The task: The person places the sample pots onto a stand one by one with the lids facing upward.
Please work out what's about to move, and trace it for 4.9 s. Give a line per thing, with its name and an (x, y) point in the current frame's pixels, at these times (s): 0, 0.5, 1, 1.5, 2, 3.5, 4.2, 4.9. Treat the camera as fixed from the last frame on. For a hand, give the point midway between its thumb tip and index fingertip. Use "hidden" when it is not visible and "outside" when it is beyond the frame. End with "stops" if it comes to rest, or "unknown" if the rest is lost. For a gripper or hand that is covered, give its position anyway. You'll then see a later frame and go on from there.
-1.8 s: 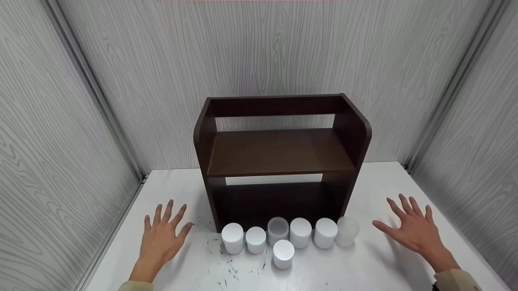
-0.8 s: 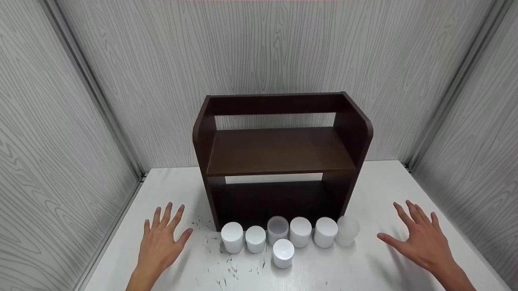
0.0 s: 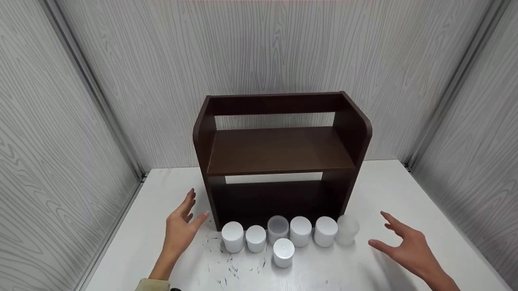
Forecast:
left hand: (197, 196) (206, 190) (209, 186) (210, 185) stops
right hand: (371, 221) (358, 222) (352, 220) stops

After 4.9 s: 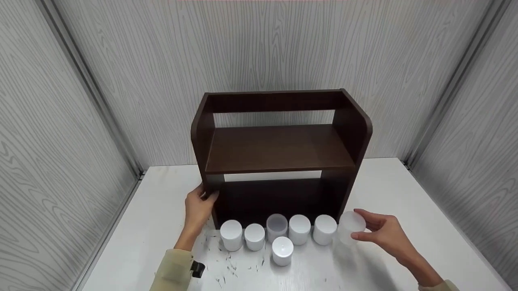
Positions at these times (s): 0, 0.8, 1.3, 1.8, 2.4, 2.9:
translucent plastic sample pot: (350, 228) (339, 222) (330, 216) (318, 197) (292, 170) (267, 152)
right hand: (349, 217) (338, 211) (329, 204) (317, 186) (292, 158) (265, 139)

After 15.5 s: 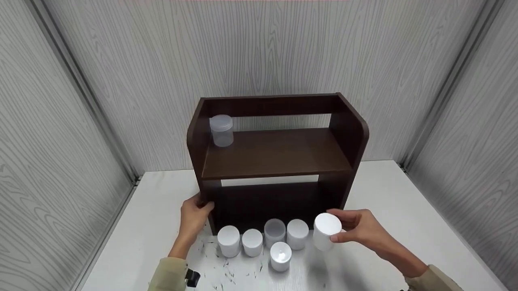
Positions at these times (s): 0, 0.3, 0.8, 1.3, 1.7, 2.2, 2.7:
white lidded sample pot: (326, 231) (325, 227) (324, 215) (317, 199) (311, 182) (289, 168) (267, 152)
right hand: (325, 221) (324, 217) (322, 205) (316, 187) (309, 171) (287, 155) (265, 139)

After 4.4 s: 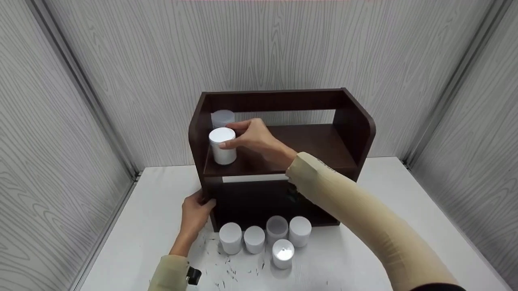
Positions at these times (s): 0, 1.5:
right hand: (219, 132) (240, 136)

